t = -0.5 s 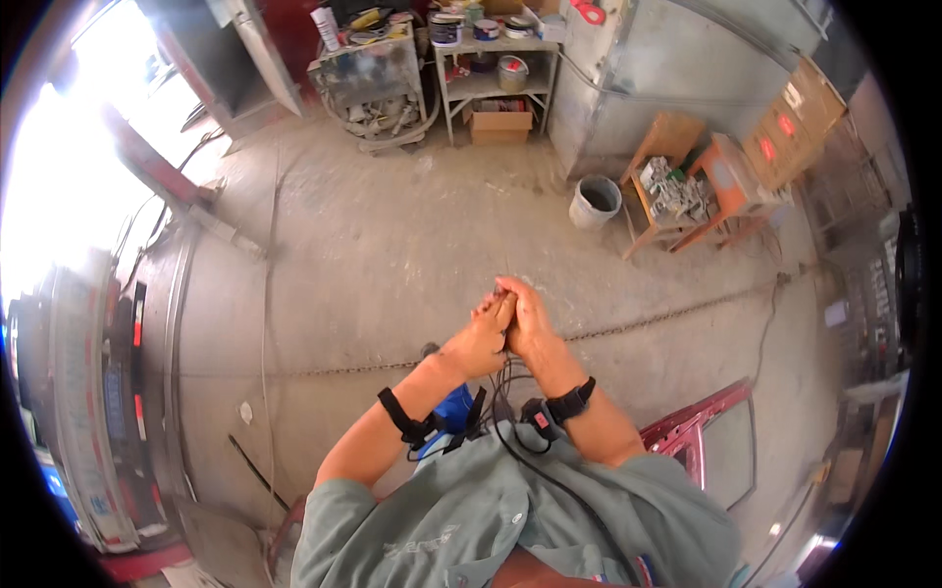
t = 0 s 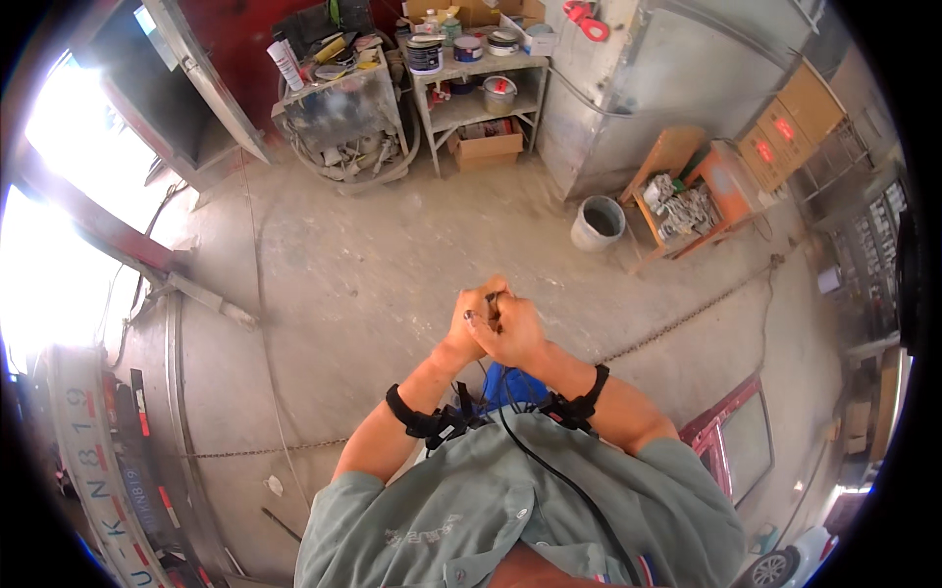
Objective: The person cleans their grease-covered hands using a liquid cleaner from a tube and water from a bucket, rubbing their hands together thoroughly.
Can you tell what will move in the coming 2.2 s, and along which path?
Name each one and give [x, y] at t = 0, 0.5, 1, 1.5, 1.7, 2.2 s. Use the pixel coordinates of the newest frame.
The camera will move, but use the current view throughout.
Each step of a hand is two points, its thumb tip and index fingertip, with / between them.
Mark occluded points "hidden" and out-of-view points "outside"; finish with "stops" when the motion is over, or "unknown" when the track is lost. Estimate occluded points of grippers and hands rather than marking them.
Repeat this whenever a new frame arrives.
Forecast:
small dark rag: [493, 307] [459, 143] [441, 95] hidden hidden hidden
left hand: [511, 316]/[503, 303] [411, 154]/[421, 160] [424, 87]/[427, 95] [435, 74]/[430, 74] [449, 67]/[446, 68] [479, 47]/[481, 47]
right hand: [474, 317]/[490, 315] [432, 132]/[404, 137] [418, 103]/[420, 97] [430, 53]/[423, 59] [444, 51]/[438, 57] [477, 33]/[472, 38]

